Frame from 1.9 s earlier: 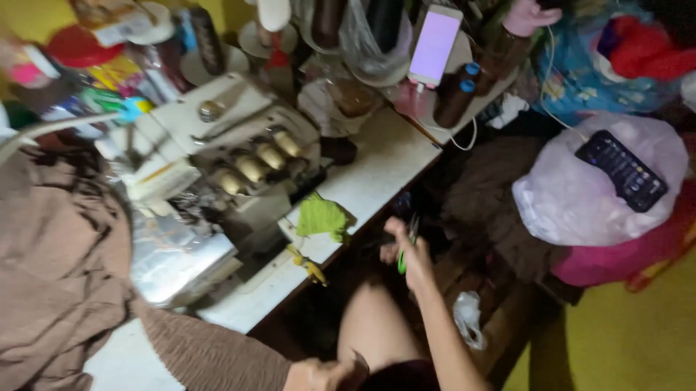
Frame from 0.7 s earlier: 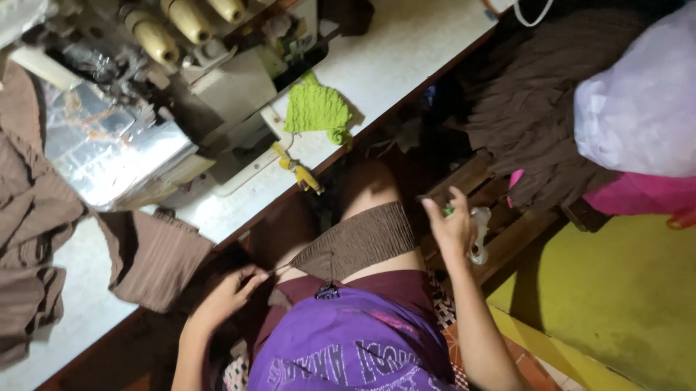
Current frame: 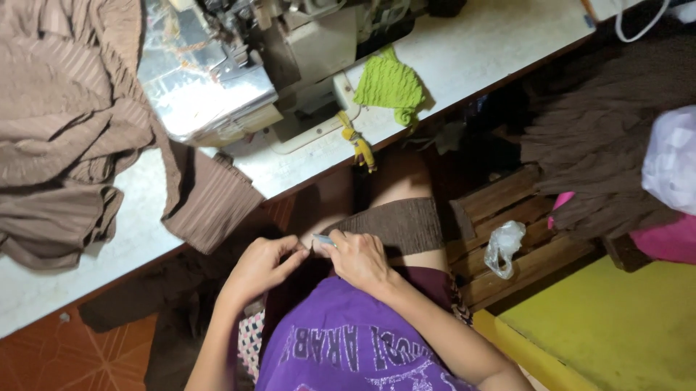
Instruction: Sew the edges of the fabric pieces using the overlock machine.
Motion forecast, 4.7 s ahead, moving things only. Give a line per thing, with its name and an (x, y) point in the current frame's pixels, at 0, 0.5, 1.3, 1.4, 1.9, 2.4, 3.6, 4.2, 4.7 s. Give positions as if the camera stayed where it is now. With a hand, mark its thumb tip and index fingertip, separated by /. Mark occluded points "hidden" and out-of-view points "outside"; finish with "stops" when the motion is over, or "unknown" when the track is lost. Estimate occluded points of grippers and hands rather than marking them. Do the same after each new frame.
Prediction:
green-handled thread snips: (326, 241) (476, 280) (466, 218) (431, 220) (325, 244) (465, 274) (328, 238) (496, 290) (661, 301)
brown ribbed fabric strip: hidden (397, 279) (387, 243) (377, 245) (389, 233) (401, 239) hidden hidden hidden
brown ribbed fabric strip: hidden (199, 218) (199, 218) (199, 218) (202, 220) (383, 286) (397, 230) (393, 237) (393, 237)
brown ribbed fabric strip: hidden hidden hidden hidden hidden hidden (298, 263) (402, 288) (473, 271)
left hand: (304, 256)/(301, 259) (359, 299)/(348, 269) (297, 250)/(302, 249) (302, 247)/(303, 243) (308, 248)/(305, 247) (346, 308)/(353, 273) (301, 243)/(300, 247) (350, 288)/(336, 255) (269, 309)/(272, 319)
right hand: (323, 249)/(336, 247) (444, 274)/(449, 281) (452, 214)/(461, 201) (415, 219)/(420, 200) (327, 250)/(334, 245) (438, 271)/(442, 276) (324, 248)/(340, 245) (459, 289)/(455, 286) (617, 287)/(618, 278)

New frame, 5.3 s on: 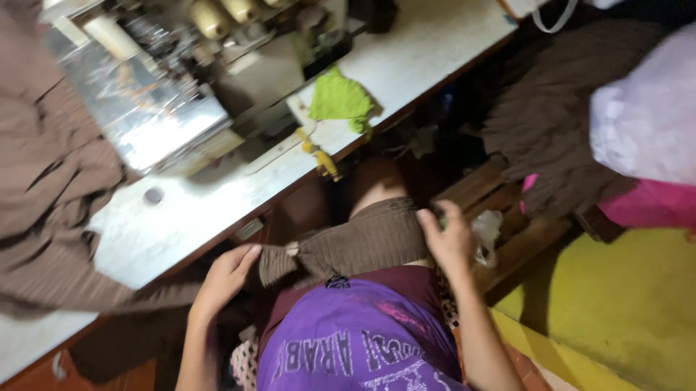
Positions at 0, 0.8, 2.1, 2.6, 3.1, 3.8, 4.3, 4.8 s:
green-handled thread snips: (440, 218) (349, 254) (299, 239) (310, 239) (313, 243) (390, 228) (638, 256) (346, 278)
brown ribbed fabric strip: (353, 245) (368, 230) (374, 227) (383, 225) (382, 225) (408, 209) (408, 209) hidden
brown ribbed fabric strip: hidden (153, 266) (274, 260) (285, 250) (272, 258) (256, 287) (453, 259) (400, 233)
left hand: (260, 249)/(256, 264) (311, 261)/(319, 254) (281, 246)/(277, 248) (291, 247)/(288, 251) (278, 246)/(277, 252) (354, 225)/(355, 218) (274, 315)/(268, 324) (260, 306)/(228, 248)
right hand: (420, 216)/(438, 207) (327, 274)/(321, 243) (300, 250)/(312, 242) (307, 244)/(317, 241) (302, 248)/(314, 240) (355, 233)/(360, 230) (609, 231)/(611, 231) (320, 282)/(319, 282)

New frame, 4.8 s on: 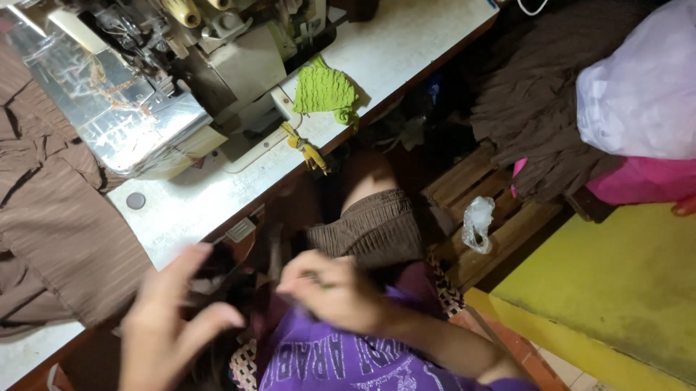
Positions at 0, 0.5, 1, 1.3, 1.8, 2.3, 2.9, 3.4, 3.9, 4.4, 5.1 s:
green-handled thread snips: (318, 279) (381, 232) (263, 264) (304, 258) (608, 256) (475, 200) (299, 247) (455, 249) (501, 203) (301, 245) (283, 248)
brown ribbed fabric strip: (370, 230) (336, 242) (339, 237) (345, 236) (345, 236) hidden hidden hidden hidden hidden hidden
brown ribbed fabric strip: hidden hidden (217, 286) (253, 266) (419, 281) (349, 241) (362, 228) (340, 230) hidden hidden hidden
brown ribbed fabric strip: hidden hidden hidden hidden hidden hidden (91, 271) (320, 286) (351, 245) (330, 240) (324, 241)
left hand: (232, 313)/(195, 257) (217, 288)/(211, 295) (213, 288)/(214, 289) (254, 287)/(263, 282) (266, 332)/(262, 330) (252, 261)/(253, 257) (252, 258)/(256, 259) (264, 318)/(253, 298) (246, 262)/(248, 267) (249, 254)/(251, 256) (245, 256)/(248, 260)
right hand: (290, 285)/(290, 285) (364, 238)/(369, 220) (263, 275)/(282, 265) (279, 294)/(270, 247) (535, 230)/(541, 232) (457, 188)/(471, 186) (289, 253)/(305, 249) (416, 254)/(423, 233) (483, 196)/(495, 196) (295, 254)/(308, 243) (280, 255)/(300, 251)

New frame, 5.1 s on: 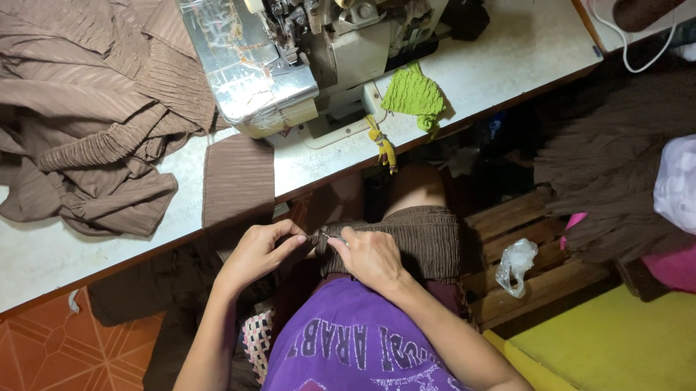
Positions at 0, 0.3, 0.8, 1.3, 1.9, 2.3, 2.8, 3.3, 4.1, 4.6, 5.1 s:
green-handled thread snips: (335, 239) (347, 244) (381, 255) (633, 304) (399, 247) (345, 235) (501, 273) (593, 260) (331, 243) (333, 240) (413, 272)
brown ribbed fabric strip: (239, 185) (238, 187) (248, 220) (435, 283) (382, 245) (406, 238) (395, 235) hidden hidden hidden hidden
brown ribbed fabric strip: hidden hidden hidden hidden (260, 197) (262, 194) (384, 264) (433, 257) (405, 243) (411, 245) (398, 240)
brown ribbed fabric strip: hidden hidden hidden hidden hidden hidden hidden hidden (294, 263) (304, 271) (356, 288)
left hand: (303, 236)/(303, 240) (305, 238)/(306, 242) (340, 273)/(338, 242) (273, 283)/(264, 286) (308, 239)/(307, 230) (307, 243)/(305, 236) (311, 276)/(305, 262) (273, 251)/(265, 248) (289, 239)/(281, 259) (298, 247)/(287, 266) (331, 294)/(352, 274)
right hand: (332, 245)/(349, 247) (333, 242)/(350, 247) (359, 263)/(365, 260) (600, 288)/(605, 290) (382, 236)/(392, 229) (338, 240)/(348, 236) (473, 267)/(477, 267) (569, 247)/(574, 254) (327, 250)/(344, 247) (329, 252)/(347, 251) (392, 280)/(396, 272)

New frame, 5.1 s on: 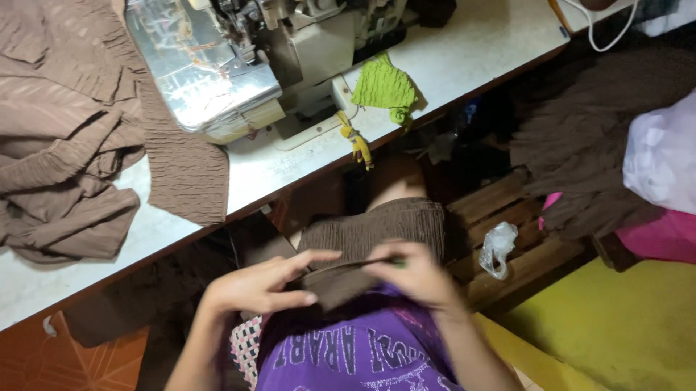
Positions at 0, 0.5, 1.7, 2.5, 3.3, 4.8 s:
green-handled thread snips: (394, 261) (579, 262) (531, 226) (309, 232) hidden (347, 244)
brown ribbed fabric strip: (337, 282) (428, 279) (395, 245) (387, 231) (375, 228) hidden
brown ribbed fabric strip: hidden hidden (217, 189) (215, 182) (451, 280) (386, 227)
left hand: (310, 291)/(331, 269) (264, 271)/(269, 276) (266, 240)/(268, 237) (281, 239)/(285, 232) (302, 277)/(287, 272) (278, 244)/(285, 247)
right hand: (373, 271)/(377, 262) (553, 244)/(574, 263) (521, 223)/(524, 228) (306, 237)/(324, 235) (602, 274)/(604, 267) (332, 247)/(341, 240)

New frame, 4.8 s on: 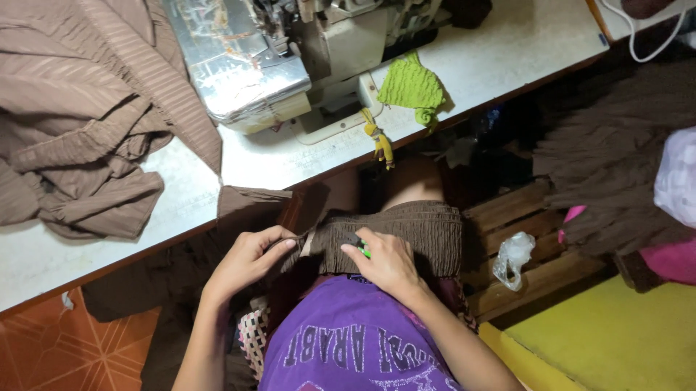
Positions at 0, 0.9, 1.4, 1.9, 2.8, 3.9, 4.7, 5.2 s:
green-handled thread snips: (361, 248) (564, 264) (394, 252) (365, 251) (541, 242) (439, 272) (495, 234) (353, 241)
brown ribbed fabric strip: (256, 212) (420, 256) (387, 239) (409, 234) hidden hidden hidden hidden
brown ribbed fabric strip: hidden (176, 206) (192, 223) (197, 225) (390, 238) (390, 238) hidden hidden
brown ribbed fabric strip: hidden hidden hidden hidden (169, 177) (345, 288) (391, 250) (412, 239)
left hand: (292, 243)/(299, 247) (277, 251)/(276, 257) (298, 230)/(297, 242) (303, 246)/(314, 246) (283, 236)/(294, 233) (326, 309)/(337, 267) (303, 242)/(301, 242) (307, 249)/(305, 246)
right hand: (346, 249)/(355, 243) (545, 241)/(551, 259) (376, 245)/(386, 237) (342, 258)/(345, 233) (512, 232)/(528, 237) (410, 282)/(412, 274) (473, 224)/(489, 223) (335, 243)/(351, 246)

